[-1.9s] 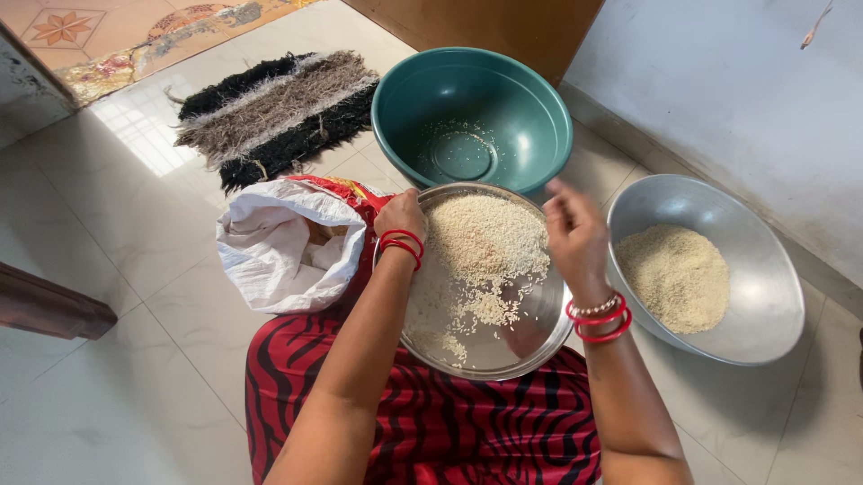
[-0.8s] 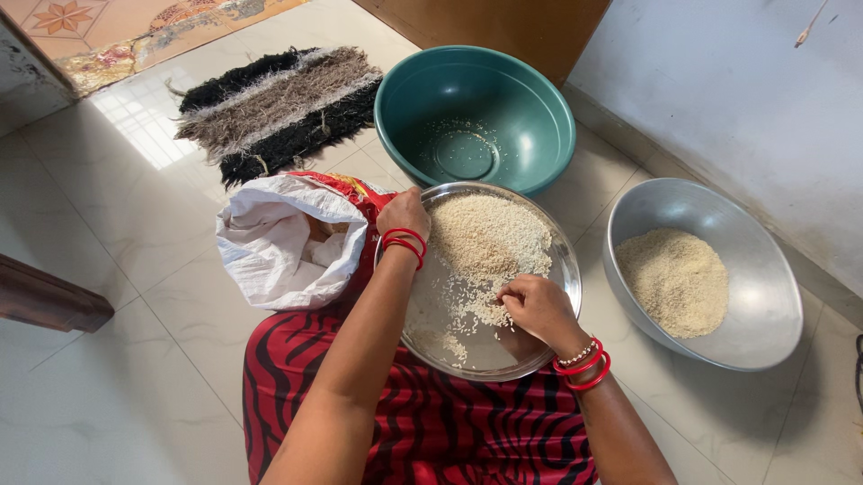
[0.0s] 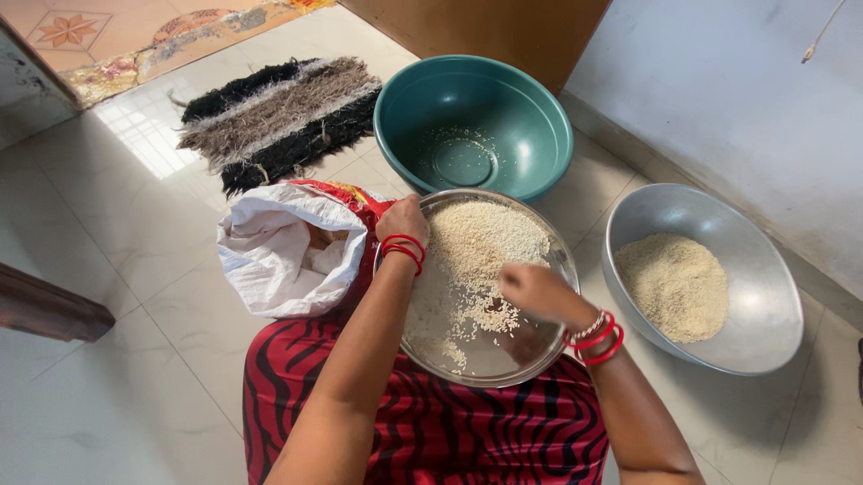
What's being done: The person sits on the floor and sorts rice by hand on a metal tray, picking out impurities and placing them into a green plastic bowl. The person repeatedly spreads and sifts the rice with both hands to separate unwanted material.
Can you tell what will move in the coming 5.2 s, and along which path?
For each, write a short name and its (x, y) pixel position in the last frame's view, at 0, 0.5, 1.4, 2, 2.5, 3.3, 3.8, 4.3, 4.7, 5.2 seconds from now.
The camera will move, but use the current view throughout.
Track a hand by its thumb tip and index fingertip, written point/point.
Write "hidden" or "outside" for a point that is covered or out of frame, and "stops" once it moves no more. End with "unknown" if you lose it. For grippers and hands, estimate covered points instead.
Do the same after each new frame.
right hand: (504, 278)/(507, 283) (494, 313)/(490, 311) (507, 308)/(497, 310) (472, 318)/(474, 315) (542, 232)/(539, 228) (532, 306)/(521, 293) (546, 302)/(534, 290) (517, 334)/(495, 314) (491, 312)/(478, 292) (515, 286)/(491, 274)

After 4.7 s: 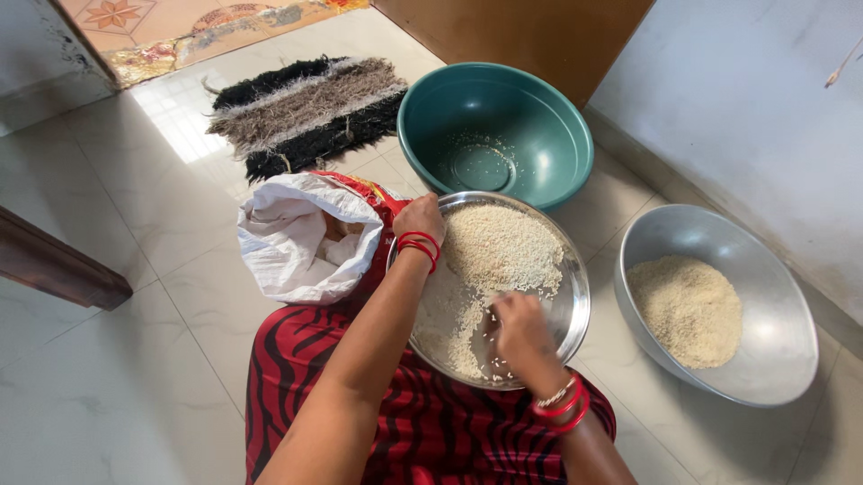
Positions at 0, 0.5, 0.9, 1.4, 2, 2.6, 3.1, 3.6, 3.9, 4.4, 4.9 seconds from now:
right hand: (502, 320)/(490, 299) (528, 297)/(505, 283) (556, 297)/(536, 282) (564, 300)/(543, 291) (524, 318)/(508, 316) (513, 333)/(499, 328) (499, 334)/(493, 333) (495, 332)/(490, 331) (483, 333)/(487, 331) (554, 239)/(558, 214) (497, 335)/(494, 335)

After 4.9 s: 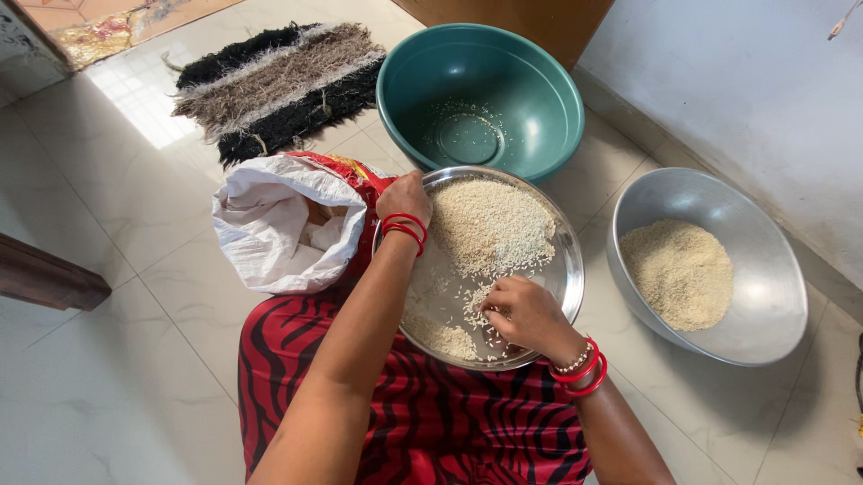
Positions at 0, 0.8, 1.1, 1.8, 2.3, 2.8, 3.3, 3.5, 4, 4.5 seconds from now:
right hand: (489, 311)/(486, 312) (483, 307)/(486, 307) (483, 308)/(486, 307) (533, 229)/(535, 224) (532, 292)/(525, 290) (519, 290)/(517, 291) (543, 277)/(544, 283) (535, 275)/(538, 280) (520, 283)/(526, 286) (601, 163)/(598, 146)

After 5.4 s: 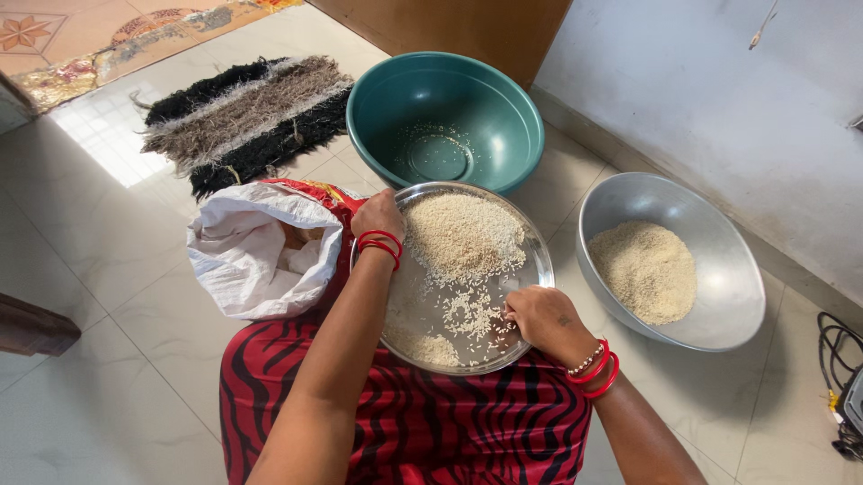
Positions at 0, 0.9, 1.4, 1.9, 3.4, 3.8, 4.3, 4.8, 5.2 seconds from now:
round steel tray of rice: (453, 279) (455, 272) (458, 269) (462, 265) (458, 278) (460, 278) (442, 284) (463, 288) (590, 369)
left hand: (388, 210)/(390, 201) (384, 195)/(392, 196) (384, 197)/(391, 194) (388, 193)/(394, 193) (394, 217)/(397, 202) (390, 215)/(393, 201) (379, 223)/(379, 215) (399, 227)/(396, 215) (526, 275)/(526, 266)
right hand: (507, 312)/(518, 314) (622, 185)/(617, 189) (617, 282)/(619, 277) (633, 290)/(641, 278) (547, 288)/(562, 266) (464, 304)/(465, 280) (502, 297)/(497, 289) (548, 310)/(549, 296) (690, 421)/(685, 408)

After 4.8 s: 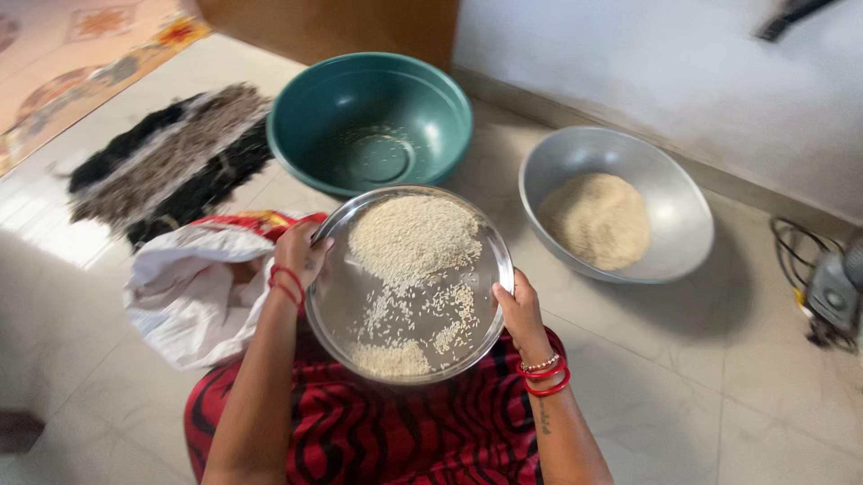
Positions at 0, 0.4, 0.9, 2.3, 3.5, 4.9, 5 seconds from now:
round steel tray of rice: (410, 284) (543, 333) (630, 382) (625, 375) (625, 373) (612, 365) (613, 365)
left hand: (332, 239)/(327, 228) (465, 258)/(463, 249) (555, 335)/(565, 344) (542, 341)/(551, 339) (542, 344)/(554, 341) (529, 338)/(541, 339) (528, 337)/(541, 339)
right hand: (497, 285)/(496, 272) (644, 358)/(638, 347) (706, 465)/(708, 457) (641, 389)/(635, 385) (621, 377)/(623, 382) (627, 391)/(620, 386) (656, 388)/(649, 384)

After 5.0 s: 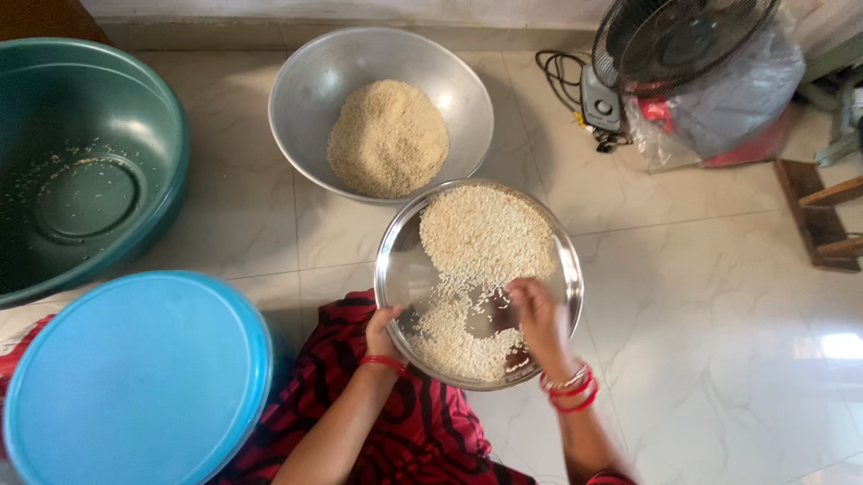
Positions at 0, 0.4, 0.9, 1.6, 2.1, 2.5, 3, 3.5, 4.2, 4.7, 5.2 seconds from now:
round steel tray of rice: (479, 284) (481, 286) (484, 284) (480, 283) (476, 281) (476, 282) (474, 276) (472, 282) (259, 380) (185, 384) (197, 359)
left hand: (395, 309)/(409, 299) (400, 306)/(412, 300) (405, 303)/(415, 292) (406, 306)/(414, 291) (398, 307)/(407, 294) (397, 307)/(404, 296) (399, 300)/(410, 288) (377, 313)/(397, 298) (163, 484)/(186, 445) outside/(121, 456) (82, 480)/(92, 469)
right hand: (516, 291)/(510, 288) (504, 292)/(498, 290) (501, 276)/(500, 273) (496, 289)/(494, 290) (560, 279)/(558, 278) (536, 278)/(525, 273) (535, 280)/(525, 275) (564, 269)/(553, 260) (238, 206)/(220, 218) (218, 256)/(204, 222) (272, 254)/(267, 240)

